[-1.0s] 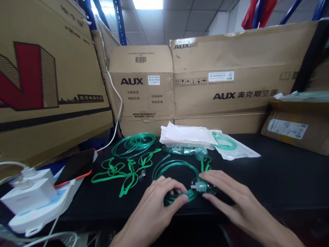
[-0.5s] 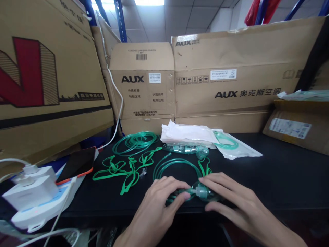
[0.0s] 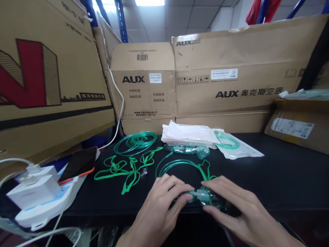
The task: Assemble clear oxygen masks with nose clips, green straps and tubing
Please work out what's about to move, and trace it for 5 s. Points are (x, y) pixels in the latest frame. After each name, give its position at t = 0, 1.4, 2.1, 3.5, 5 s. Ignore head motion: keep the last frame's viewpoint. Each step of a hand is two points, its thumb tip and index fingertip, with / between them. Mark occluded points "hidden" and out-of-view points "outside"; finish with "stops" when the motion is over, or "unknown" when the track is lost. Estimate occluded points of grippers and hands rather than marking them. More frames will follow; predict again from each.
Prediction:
left hand: (188, 195)/(195, 194) (187, 192)/(192, 194) (184, 195)/(194, 202) (187, 196)/(193, 201) (191, 197)/(196, 197)
right hand: (209, 207)/(202, 185) (203, 205)/(201, 191) (204, 213)/(200, 199) (204, 210)/(199, 187) (206, 209)/(201, 188)

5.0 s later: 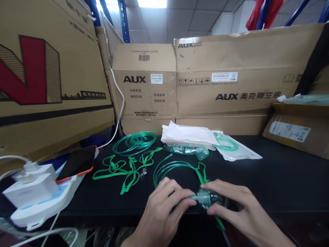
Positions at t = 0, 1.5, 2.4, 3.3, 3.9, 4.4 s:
left hand: (191, 197)/(196, 198) (187, 208)/(187, 214) (184, 203)/(186, 211) (187, 198)/(193, 198) (182, 197)/(192, 205) (183, 198)/(194, 205)
right hand: (206, 210)/(201, 189) (207, 217)/(200, 194) (205, 215)/(200, 193) (207, 210)/(203, 191) (204, 214)/(201, 196) (205, 215)/(200, 196)

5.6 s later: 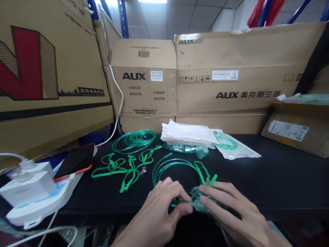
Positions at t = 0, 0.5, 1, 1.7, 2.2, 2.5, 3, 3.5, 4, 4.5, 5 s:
clear oxygen mask with green strap: (206, 200) (205, 199) (205, 199) (213, 195) (210, 194) (209, 195) (208, 196) (209, 194) (204, 189) (204, 193) (205, 194)
left hand: (186, 204)/(187, 209) (183, 203)/(186, 207) (182, 202)/(186, 207) (187, 193)/(193, 192) (182, 191)/(193, 194) (182, 193)/(192, 197) (180, 192)/(189, 197) (182, 192)/(190, 196) (188, 196)/(193, 201) (188, 200)/(189, 202) (187, 199)/(190, 203)
right hand: (216, 209)/(199, 202) (210, 207)/(198, 197) (206, 211)/(199, 196) (203, 199)/(202, 187) (197, 192)/(197, 192) (197, 197)/(195, 193) (196, 199)/(194, 192) (197, 201)/(195, 188) (210, 195)/(197, 188) (212, 199)/(199, 194) (209, 202)/(200, 194)

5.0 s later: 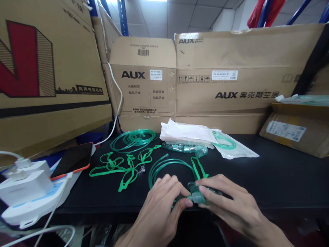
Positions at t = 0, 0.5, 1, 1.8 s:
clear oxygen mask with green strap: (204, 193) (208, 192) (213, 197) (213, 186)
left hand: (185, 198)/(188, 202) (187, 195)/(191, 195) (185, 195)/(194, 197) (186, 201)/(190, 185)
right hand: (207, 201)/(199, 193) (203, 200)/(200, 185) (205, 201)/(203, 190) (212, 195)/(201, 178)

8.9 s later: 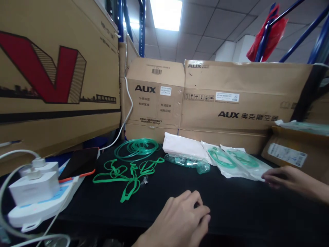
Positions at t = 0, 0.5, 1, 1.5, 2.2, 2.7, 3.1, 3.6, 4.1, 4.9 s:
clear oxygen mask without strap: (203, 167) (201, 164) (210, 188) (203, 197) (200, 207) (203, 200) (205, 194) (202, 197) (199, 201) (196, 200)
metal nose clip: hidden hidden (160, 177) (185, 193) (182, 202) (185, 198) (190, 187) (195, 187) (193, 199) (192, 195)
left hand: (206, 218)/(210, 215) (159, 190)/(165, 181) (159, 178)/(159, 183) (187, 191)/(187, 194) (186, 197)/(185, 200) (191, 184)/(190, 187) (191, 188)/(182, 189) (190, 196)/(192, 198) (189, 201)/(189, 204) (193, 201)/(188, 205)
right hand: (254, 168)/(262, 182) (203, 170)/(196, 163) (205, 194)/(200, 178) (197, 193)/(187, 186) (192, 217)/(184, 201) (191, 206)/(191, 206) (192, 194)/(193, 196) (193, 188)/(192, 190) (202, 189)/(202, 199) (195, 193)/(192, 188)

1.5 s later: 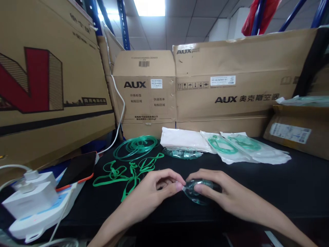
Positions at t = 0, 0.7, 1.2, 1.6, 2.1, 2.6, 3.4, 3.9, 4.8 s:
clear oxygen mask without strap: (199, 191) (197, 201) (200, 194) (202, 187) (198, 192) (193, 197) (190, 196) (191, 198) (192, 202)
metal nose clip: (184, 187) (181, 196) (184, 192) (188, 180) (193, 180) (190, 193) (189, 189) (188, 190) (186, 200)
left hand: (185, 185)/(185, 188) (184, 191)/(184, 194) (188, 178)/(189, 180) (189, 182)/(181, 183) (189, 189)/(191, 192) (187, 195)/(187, 198) (190, 195)/(186, 200) (187, 199)/(184, 202) (187, 214)/(185, 205)
right hand: (195, 186)/(185, 180) (192, 211)/(184, 194) (191, 199)/(190, 199) (191, 187)/(192, 189) (190, 182)/(190, 184) (198, 183)/(200, 192) (192, 187)/(189, 182) (188, 198)/(188, 188) (185, 209)/(186, 202)

